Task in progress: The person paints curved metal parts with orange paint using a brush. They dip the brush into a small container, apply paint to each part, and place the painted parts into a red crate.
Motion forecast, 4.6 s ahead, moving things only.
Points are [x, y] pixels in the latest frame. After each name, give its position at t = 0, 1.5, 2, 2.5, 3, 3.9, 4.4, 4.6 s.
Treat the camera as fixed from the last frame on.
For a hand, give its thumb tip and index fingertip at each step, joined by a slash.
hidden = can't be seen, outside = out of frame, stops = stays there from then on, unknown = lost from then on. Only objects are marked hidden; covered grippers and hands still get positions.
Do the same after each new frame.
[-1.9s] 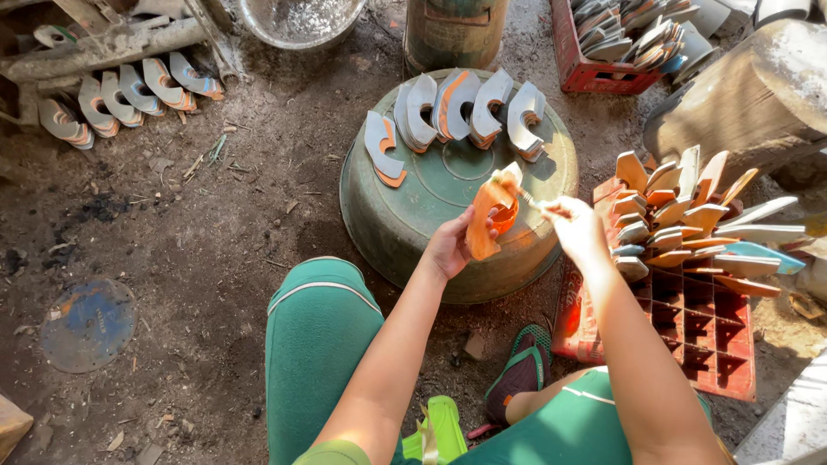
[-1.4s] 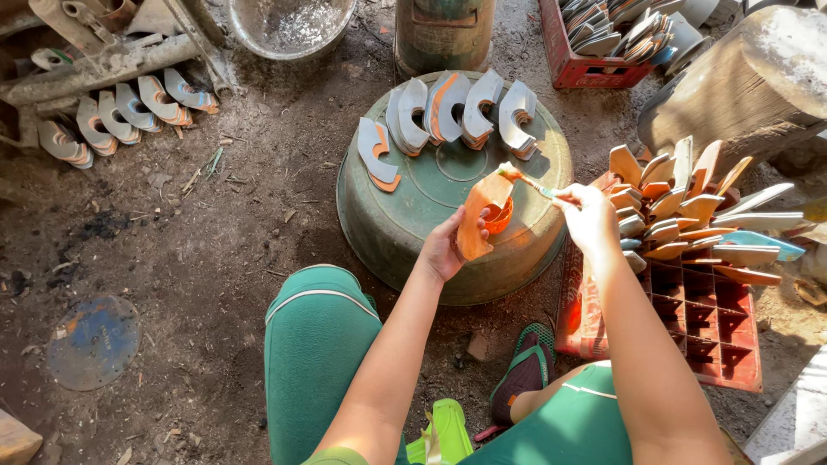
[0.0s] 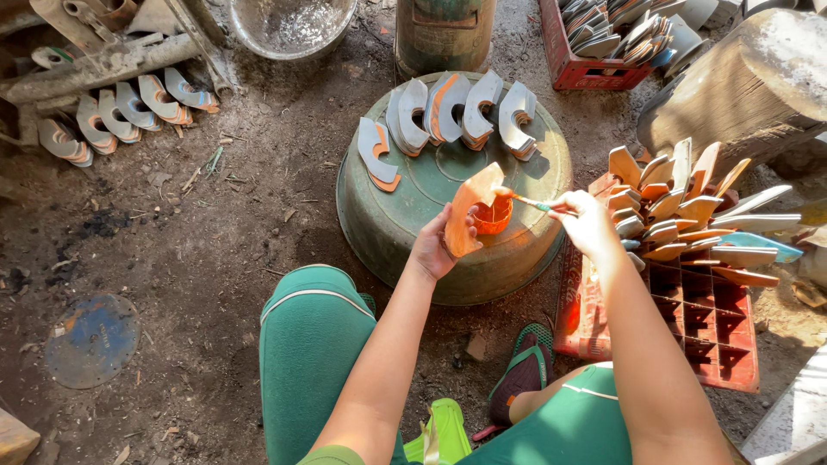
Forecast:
paint brush: [532, 203] [530, 196] [537, 180] [502, 199] [516, 184] [500, 202] [510, 205] [514, 206]
orange curved part: [468, 209] [466, 198] [475, 209] [473, 208] [466, 202] [536, 147] [578, 152] [614, 163]
left hand: [446, 204]/[473, 206] [447, 204]/[470, 203] [452, 206]/[479, 207] [452, 205]/[476, 206] [445, 201]/[469, 204] [511, 193]/[509, 156] [554, 203]/[551, 157] [577, 207]/[578, 163]
right hand: [552, 216]/[552, 211] [550, 215]/[548, 210] [554, 199]/[555, 191] [524, 210]/[525, 203] [534, 204]/[532, 196] [505, 198]/[513, 185] [608, 160]/[605, 152] [625, 168]/[667, 159]

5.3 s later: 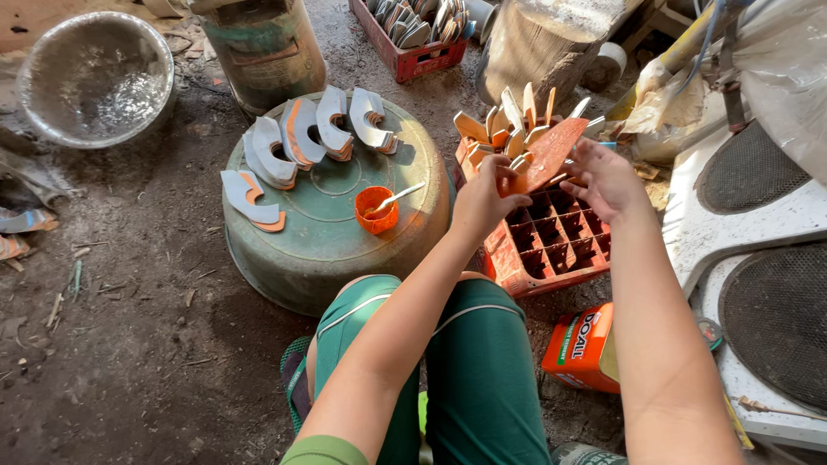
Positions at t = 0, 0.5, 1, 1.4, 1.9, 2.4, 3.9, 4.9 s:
orange curved part: [548, 155] [568, 173] [594, 169] [567, 193] [517, 213] [500, 215] [515, 208] [493, 217]
left hand: [530, 202]/[505, 164] [551, 219]/[521, 158] [553, 246]/[551, 162] [527, 205]/[491, 145] [502, 200]/[465, 155] [483, 218]/[469, 177] [504, 214]/[509, 209] [176, 194]/[156, 185]
right hand: [583, 141]/[572, 141] [594, 157]/[580, 142] [619, 162]/[609, 143] [573, 213]/[558, 182] [536, 223]/[512, 217] [511, 213]/[505, 215] [522, 201]/[535, 199] [287, 243]/[286, 225]

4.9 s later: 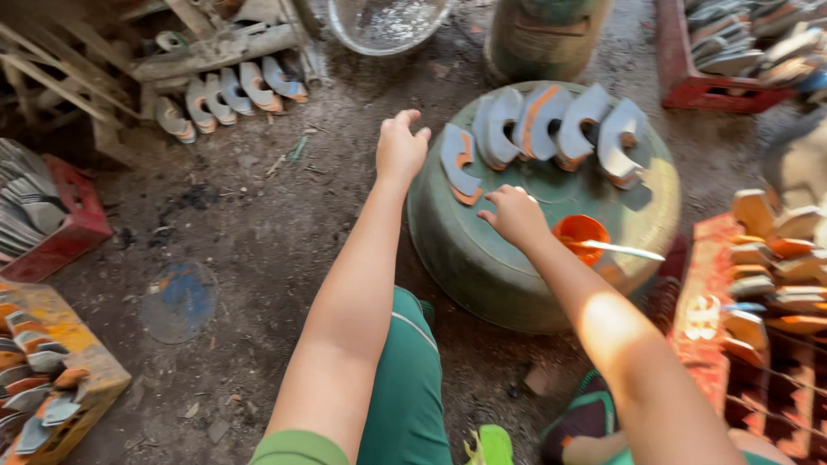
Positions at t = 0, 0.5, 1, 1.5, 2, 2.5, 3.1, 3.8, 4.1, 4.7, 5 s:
gray curved part: [454, 160] [460, 168] [504, 203] [484, 224] [466, 221] [506, 193] [567, 172] [569, 178] [554, 180] [564, 180] [563, 184]
orange curved part: [467, 198] [488, 199] [509, 201] [498, 211] [487, 220] [501, 263] [501, 263] [493, 227] [488, 208] stops
left hand: [423, 130]/[411, 113] [420, 138]/[411, 118] [464, 162]/[455, 148] [490, 210]/[495, 225] [460, 218]/[461, 210] [490, 190]/[490, 184] [555, 181]/[551, 158] [501, 280]/[525, 270] [510, 195]/[497, 185] [557, 176]/[572, 168] [564, 184]/[577, 170]
right hand: [480, 219]/[488, 202] [451, 200]/[473, 188] [509, 224]/[495, 228] [483, 238]/[491, 236] [493, 228]/[507, 223] [517, 243]/[532, 198] [546, 237]/[578, 198] [543, 235]/[558, 219] [537, 231]/[547, 210] [549, 255]/[577, 206] [561, 266]/[579, 207]

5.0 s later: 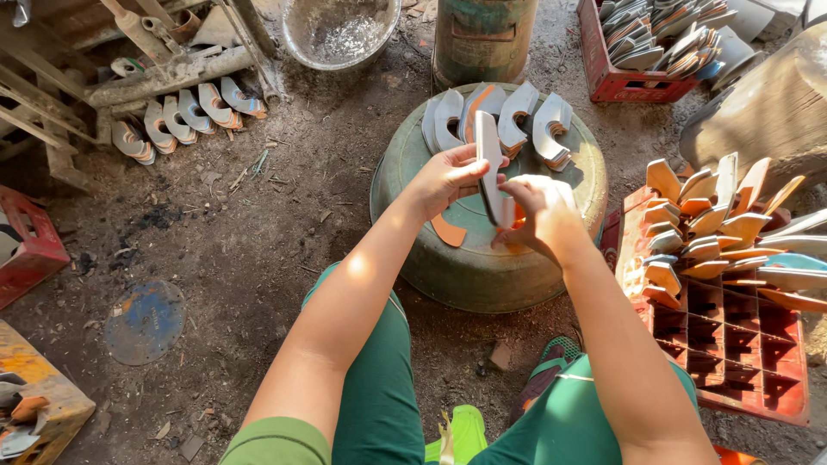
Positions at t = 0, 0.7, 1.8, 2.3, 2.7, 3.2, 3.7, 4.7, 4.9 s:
paint brush: [556, 218] [556, 218] [539, 213] [555, 207] [571, 214] [558, 226] [562, 221] [557, 233] [561, 222]
gray curved part: [488, 165] [522, 179] [514, 193] [501, 190] [497, 187] stops
left hand: [486, 164]/[500, 153] [510, 221]/[509, 150] [495, 224]/[488, 209] [485, 219]/[477, 206] [480, 216]/[474, 201] [483, 217]/[476, 202] [481, 213]/[475, 200] stops
right hand: [497, 240]/[506, 185] [538, 186]/[538, 159] [561, 206]/[560, 212] [586, 207]/[593, 211] [609, 230]/[610, 229] [589, 241]/[585, 233] [601, 244]/[594, 234] [581, 242]/[585, 238] [584, 237]/[585, 236]

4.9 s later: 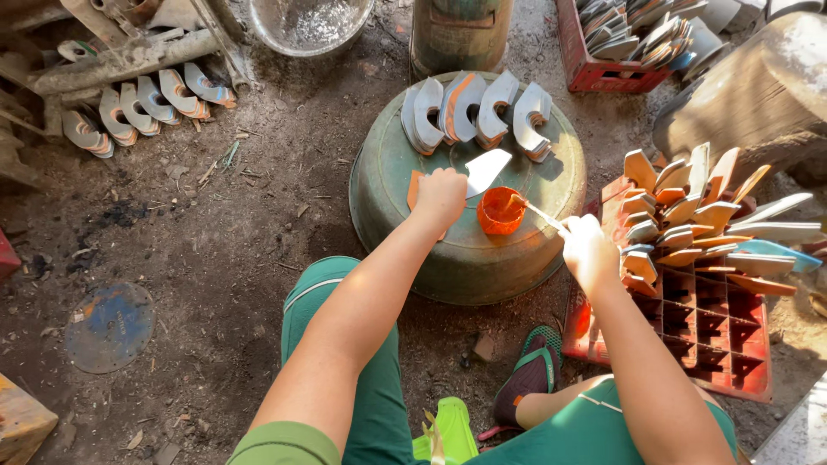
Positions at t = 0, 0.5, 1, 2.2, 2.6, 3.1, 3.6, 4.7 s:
paint brush: [543, 214] [554, 196] [546, 209] [555, 196] [563, 185] [544, 198] [543, 190] [537, 183]
gray curved part: [481, 173] [481, 171] [480, 169] [507, 181] [504, 174] [491, 168] [489, 163] [502, 166]
left hand: [461, 201]/[458, 193] [460, 200]/[458, 191] [455, 191]/[457, 188] [475, 198]/[477, 195] [472, 193]/[474, 189] [463, 190]/[465, 184] [462, 187]/[463, 181] [472, 191]/[475, 186]
right hand: [564, 228]/[565, 227] [575, 223]/[568, 221] [572, 226]/[574, 217] [568, 219]/[564, 204] [573, 212]/[573, 197] [568, 221]/[558, 213] [560, 214]/[559, 199] [543, 201]/[545, 186]

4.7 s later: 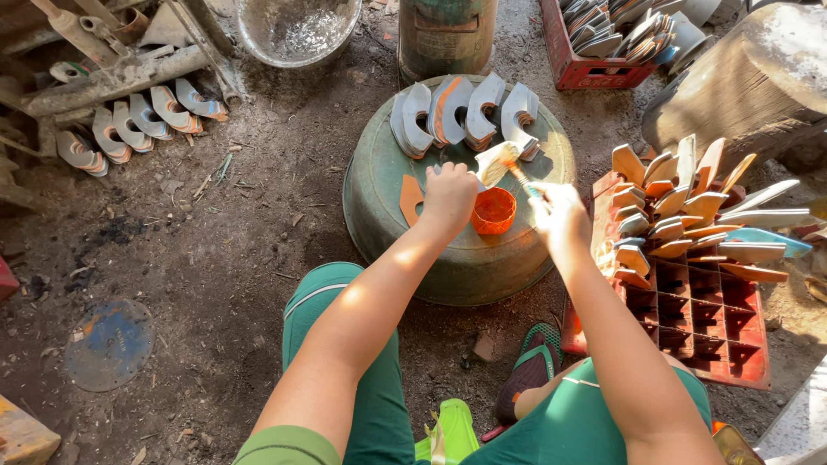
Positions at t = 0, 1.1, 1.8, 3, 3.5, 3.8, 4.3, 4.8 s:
paint brush: [526, 182] [533, 180] [518, 197] [529, 184] [548, 174] [511, 201] [554, 171] [545, 175]
left hand: [462, 192]/[465, 187] [464, 197]/[465, 191] [460, 195]/[466, 192] [475, 189]/[476, 186] [475, 206]/[470, 142] [465, 192]/[454, 140] [473, 201]/[470, 185] [474, 198]/[473, 181]
right hand: [533, 199]/[534, 185] [542, 198]/[542, 183] [537, 208]/[532, 194] [539, 201]/[538, 187] [561, 195]/[560, 184] [524, 215]/[521, 200] [561, 189]/[564, 174] [556, 194]/[553, 180]

